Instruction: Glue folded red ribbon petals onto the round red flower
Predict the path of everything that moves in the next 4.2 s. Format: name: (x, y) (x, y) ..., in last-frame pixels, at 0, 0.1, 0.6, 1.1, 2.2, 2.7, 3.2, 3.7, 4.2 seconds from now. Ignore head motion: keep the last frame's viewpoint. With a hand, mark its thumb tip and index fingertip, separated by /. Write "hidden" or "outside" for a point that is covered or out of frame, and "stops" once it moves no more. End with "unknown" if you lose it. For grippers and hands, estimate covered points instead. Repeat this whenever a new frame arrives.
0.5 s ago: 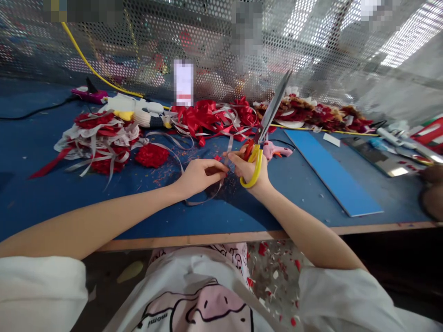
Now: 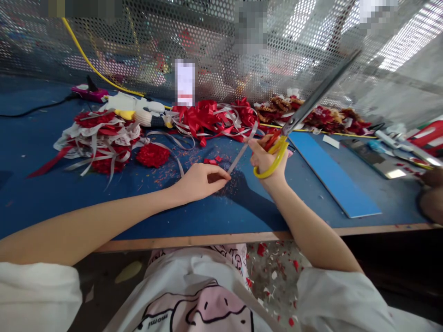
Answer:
scissors with yellow and red handles: (288, 131) (298, 125) (283, 124) (286, 143) (263, 184) (270, 177) (265, 175) (257, 176) (248, 179)
silver-grey ribbon strip: (236, 160) (242, 155) (240, 149) (216, 146) (213, 146) (210, 143) (217, 138) (215, 144) (216, 152)
left hand: (226, 182)/(230, 182) (227, 182)/(231, 180) (223, 167)/(228, 157) (214, 164)/(227, 129) (214, 161)/(225, 129) (207, 148)/(213, 132) (214, 151)/(220, 139) (212, 160)/(224, 132) (212, 169)/(229, 138)
right hand: (249, 138)/(264, 142) (259, 131)/(272, 138) (268, 121)/(269, 134) (275, 153)/(277, 161) (257, 195)/(274, 198) (263, 186)/(276, 193) (257, 185)/(272, 189) (251, 186)/(266, 191) (243, 190)/(259, 193)

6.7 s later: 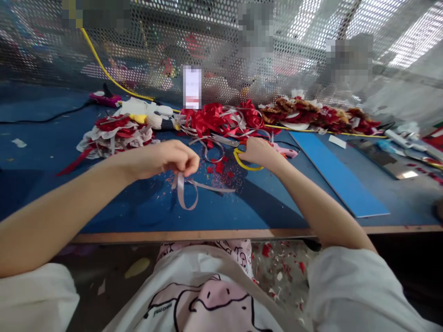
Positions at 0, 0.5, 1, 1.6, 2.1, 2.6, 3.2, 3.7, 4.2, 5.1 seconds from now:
silver-grey ribbon strip: (188, 196) (208, 195) (213, 194) (233, 175) (227, 164) (237, 183) (231, 177) (239, 185) (244, 177) (235, 187)
long silver-grey ribbon: (213, 152) (217, 155) (224, 119) (222, 123) stops
left hand: (185, 170)/(182, 176) (194, 169)/(197, 168) (199, 163)/(197, 160) (217, 164)/(217, 162) (225, 168)/(224, 164) (221, 165)/(219, 162) (229, 174)/(227, 174) (225, 173)/(229, 177) (246, 205)/(254, 209) (225, 178)/(225, 173)
right hand: (239, 153)/(245, 152) (231, 153)/(222, 150) (227, 122)/(226, 112) (229, 158)/(229, 167) (239, 149)/(239, 171) (231, 168)/(228, 166) (233, 168)/(233, 167) (233, 164)/(231, 162) (246, 155)/(248, 152) (235, 161)/(238, 160)

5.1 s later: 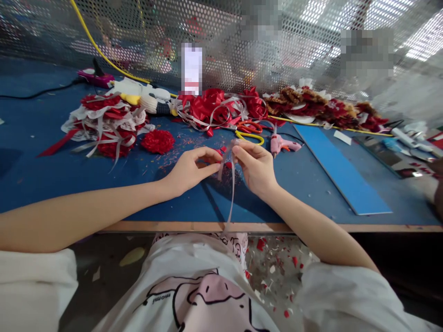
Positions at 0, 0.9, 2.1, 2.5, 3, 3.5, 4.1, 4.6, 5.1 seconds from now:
silver-grey ribbon strip: (233, 177) (217, 191) (203, 194) stops
left hand: (222, 167)/(222, 161) (222, 159)/(220, 148) (221, 153)/(219, 153) (220, 159)/(218, 155) (220, 158)/(217, 155) (222, 163)/(218, 154) (225, 167)/(220, 160) stops
right hand: (234, 148)/(238, 147) (212, 171)/(213, 166) (220, 163)/(216, 159) (218, 164)/(219, 165) (218, 165)/(218, 162) (217, 166)/(218, 167) stops

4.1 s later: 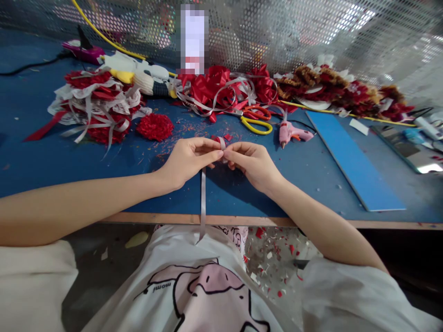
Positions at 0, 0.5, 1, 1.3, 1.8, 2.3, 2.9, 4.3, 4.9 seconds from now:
left hand: (229, 157)/(223, 149) (228, 154)/(224, 149) (228, 153)/(224, 149) (228, 153)/(225, 148) (222, 156)/(215, 137) (223, 155)/(212, 134) (222, 157)/(211, 135) (222, 149)/(225, 151) (226, 152)/(224, 151)

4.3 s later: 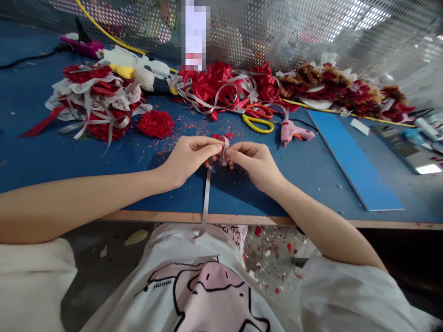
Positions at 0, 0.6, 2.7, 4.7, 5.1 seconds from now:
scissors with yellow and red handles: (253, 115) (253, 115) (255, 108) hidden (277, 176)
left hand: (224, 147)/(227, 149) (227, 150)/(226, 149) (222, 148)/(218, 152) (226, 149)/(224, 155) (229, 156)/(227, 161)
right hand: (224, 152)/(226, 159) (226, 150)/(226, 158) (263, 118)/(271, 103) unknown

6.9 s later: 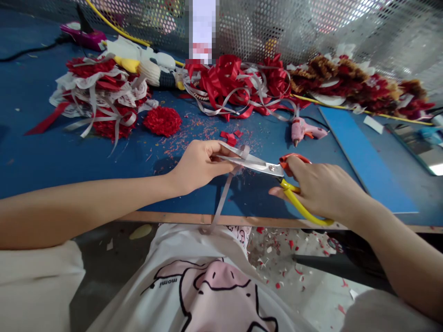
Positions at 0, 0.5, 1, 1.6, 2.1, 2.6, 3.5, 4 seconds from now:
scissors with yellow and red handles: (277, 170) (277, 171) (274, 167) (265, 125) (231, 109) (240, 110) stops
left hand: (234, 168)/(239, 160) (233, 167)/(241, 160) (233, 161)/(238, 158) (233, 153)/(228, 156) (229, 142)/(225, 147) (221, 129)/(217, 134) (224, 165)/(225, 142) (220, 159)/(229, 143)
right hand: (266, 184)/(286, 175) (267, 187)/(287, 174) (266, 177)/(287, 173) (270, 142)/(275, 132) (234, 113)/(239, 107) (233, 148)/(231, 141) (255, 136)/(254, 138) (254, 135)/(248, 134)

